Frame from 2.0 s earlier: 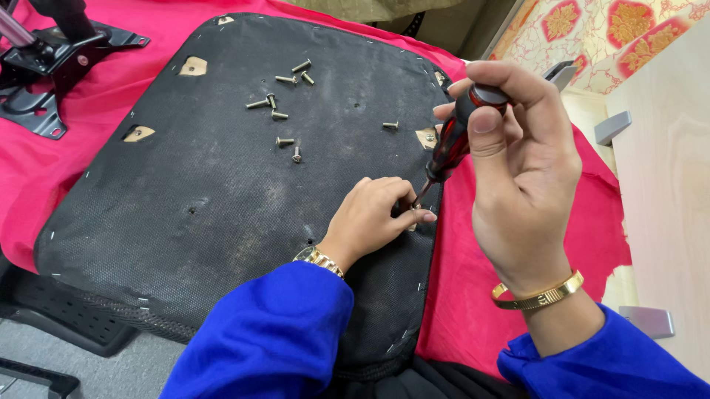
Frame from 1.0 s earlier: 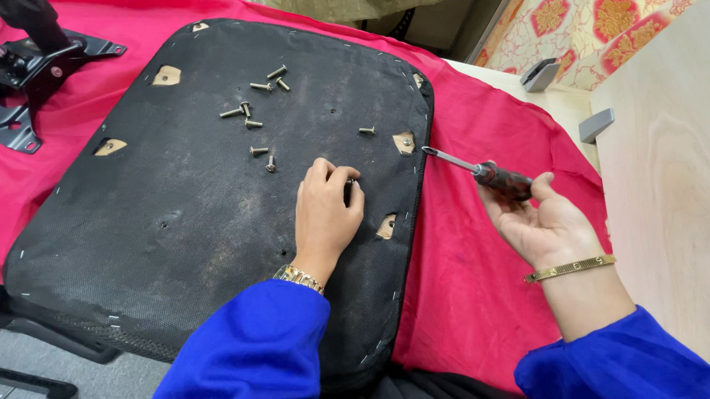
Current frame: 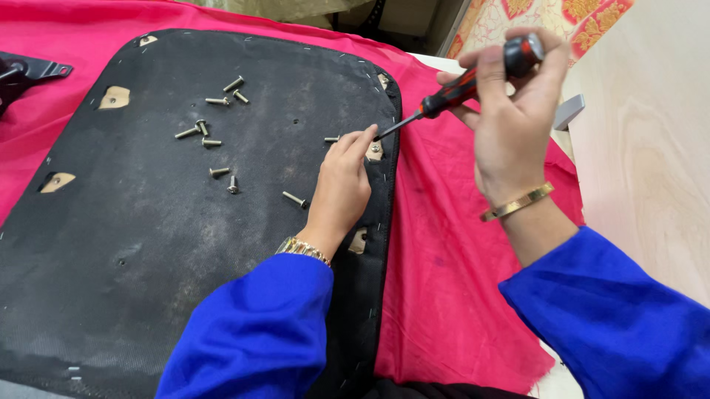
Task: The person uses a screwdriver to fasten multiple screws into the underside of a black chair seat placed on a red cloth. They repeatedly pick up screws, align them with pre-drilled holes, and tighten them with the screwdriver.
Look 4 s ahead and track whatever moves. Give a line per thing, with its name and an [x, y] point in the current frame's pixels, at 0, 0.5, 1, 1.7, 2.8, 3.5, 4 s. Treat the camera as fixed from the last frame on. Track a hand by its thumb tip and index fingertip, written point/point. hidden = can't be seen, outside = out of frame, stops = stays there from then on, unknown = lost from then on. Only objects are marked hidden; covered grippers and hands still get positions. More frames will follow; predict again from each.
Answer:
red and black screwdriver: [460, 89] [422, 75] [410, 67] [396, 69] [400, 70] [406, 64] [397, 69]
left hand: [361, 157]/[375, 127] [366, 151]/[385, 124] [389, 135]/[382, 136] [386, 137]/[375, 138] [387, 140]/[374, 141] [385, 141]/[374, 138] [382, 145]/[373, 127]
right hand: [493, 48]/[512, 34] [427, 34]/[447, 21] [409, 37]/outside [388, 51]/[393, 4] [397, 45]/[403, 8] [422, 25]/outside [399, 24]/outside

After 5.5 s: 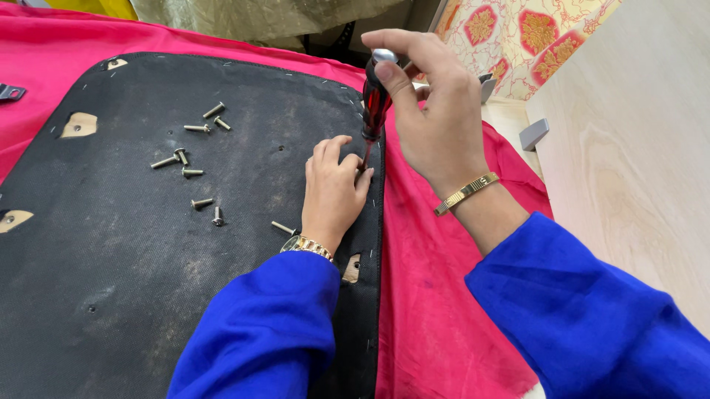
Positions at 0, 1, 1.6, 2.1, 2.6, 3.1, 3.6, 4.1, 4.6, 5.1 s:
red and black screwdriver: [375, 106] [383, 109] [394, 111] [386, 104] [388, 101] [391, 103] [391, 111] [385, 109] [384, 103] [397, 102]
right hand: [375, 63]/[371, 43] [381, 69]/[381, 44] [388, 74]/[396, 56] [389, 60]/[386, 36] [396, 63]/[395, 31] [397, 56]/[396, 35] [388, 62]/[392, 42] [386, 66]/[392, 49] [380, 56]/[388, 31] [405, 56]/[407, 32]

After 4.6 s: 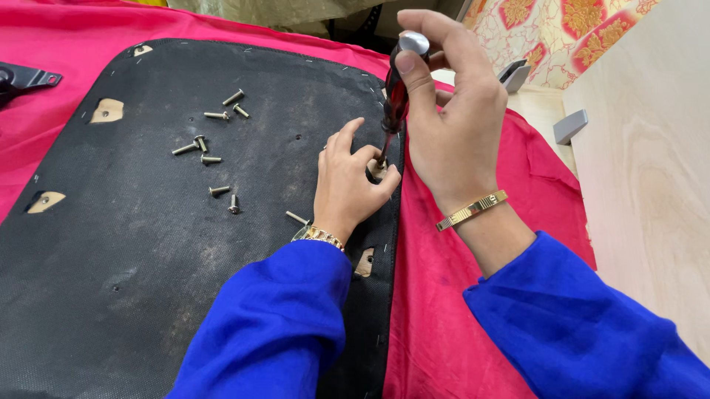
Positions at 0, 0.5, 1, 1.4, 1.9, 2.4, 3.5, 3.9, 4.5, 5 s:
red and black screwdriver: [396, 100] [410, 98] [403, 96] [395, 95] [401, 104] [399, 101] [407, 92] [408, 91] [413, 88] [415, 76]
silver screw: [379, 165] [380, 164] [379, 165] [379, 166] [382, 167] [382, 161] [380, 165] [381, 163] [382, 156] [394, 165]
left hand: [393, 170]/[379, 164] [391, 168]/[377, 165] [392, 168]/[377, 165] [393, 171]/[376, 166] [391, 169]/[376, 170] [393, 168]/[378, 161] [390, 165]/[376, 163] [392, 169]/[377, 162] [392, 158]/[369, 123] [438, 78]/[436, 23]
right hand: [394, 49]/[403, 20] [421, 48]/[425, 21] [410, 52]/[412, 18] [401, 41]/[401, 18] [400, 41]/[402, 22] [390, 59]/[399, 33] [418, 52]/[419, 7] [421, 45]/[417, 10] [434, 40]/[432, 6] [449, 100]/[479, 57]

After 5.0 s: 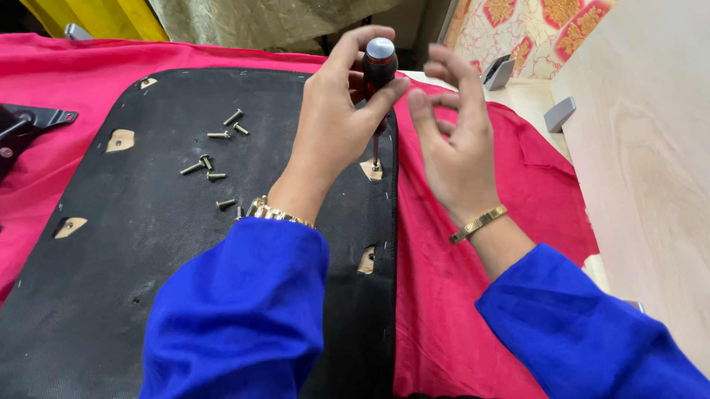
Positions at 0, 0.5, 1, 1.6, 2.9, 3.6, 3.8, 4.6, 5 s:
red and black screwdriver: [378, 83] [347, 49] [361, 65] [370, 64] [366, 66] [371, 65] [376, 72] [361, 59] [382, 70]
left hand: [399, 83]/[390, 33] [370, 33]/[369, 28] [396, 40]/[377, 39] [396, 43]/[377, 43] [390, 53]/[377, 45] [400, 52]/[383, 43] [409, 56]/[395, 49] [385, 50]/[392, 49] [414, 54]/[387, 46]
right hand: [412, 102]/[436, 59] [389, 233]/[402, 186] [402, 232]/[405, 201] stops

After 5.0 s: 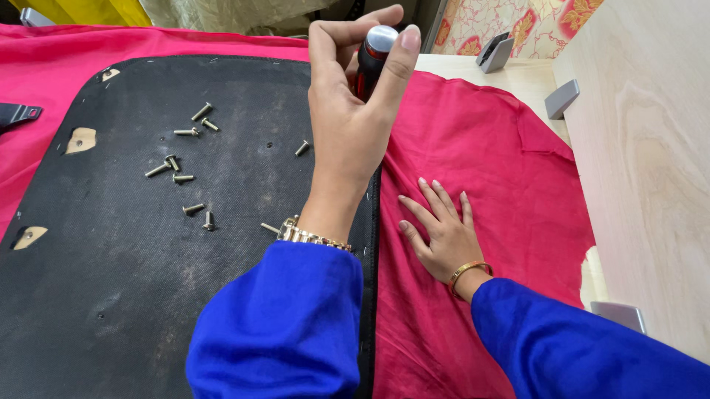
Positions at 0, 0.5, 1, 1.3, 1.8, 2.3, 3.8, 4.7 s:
red and black screwdriver: [373, 61] [353, 37] [372, 47] [359, 50] [364, 36] [392, 40] [364, 31] [366, 55]
left hand: [409, 43]/[379, 32] [372, 23]/[382, 26] [362, 18]/[389, 17] [390, 21]/[367, 32] [392, 17]/[393, 29] [386, 17]/[409, 26] [386, 20]/[390, 13] [402, 36]/[371, 29]

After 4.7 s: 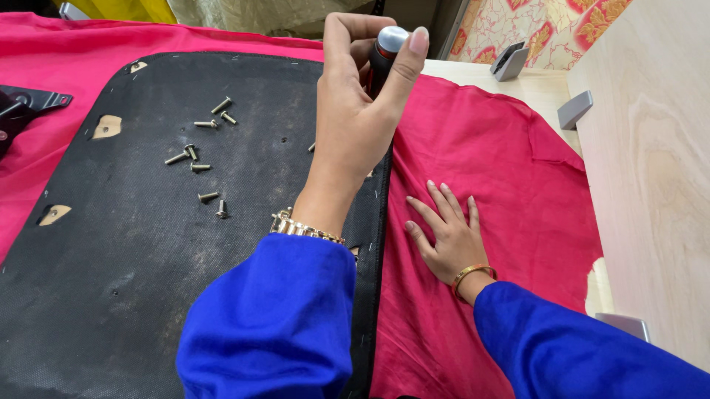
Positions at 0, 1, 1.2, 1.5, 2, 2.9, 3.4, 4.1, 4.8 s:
red and black screwdriver: [384, 58] [368, 73] [354, 91] [356, 98] [331, 99] [360, 92] [347, 94] [342, 97] [359, 75]
left hand: [420, 40]/[390, 34] [395, 79]/[376, 62] [386, 131]/[347, 89] [368, 170]/[354, 154] [359, 165]/[353, 155] [361, 166]/[354, 147] [363, 163]/[354, 157] [364, 164]/[353, 158] [366, 159]/[354, 155]

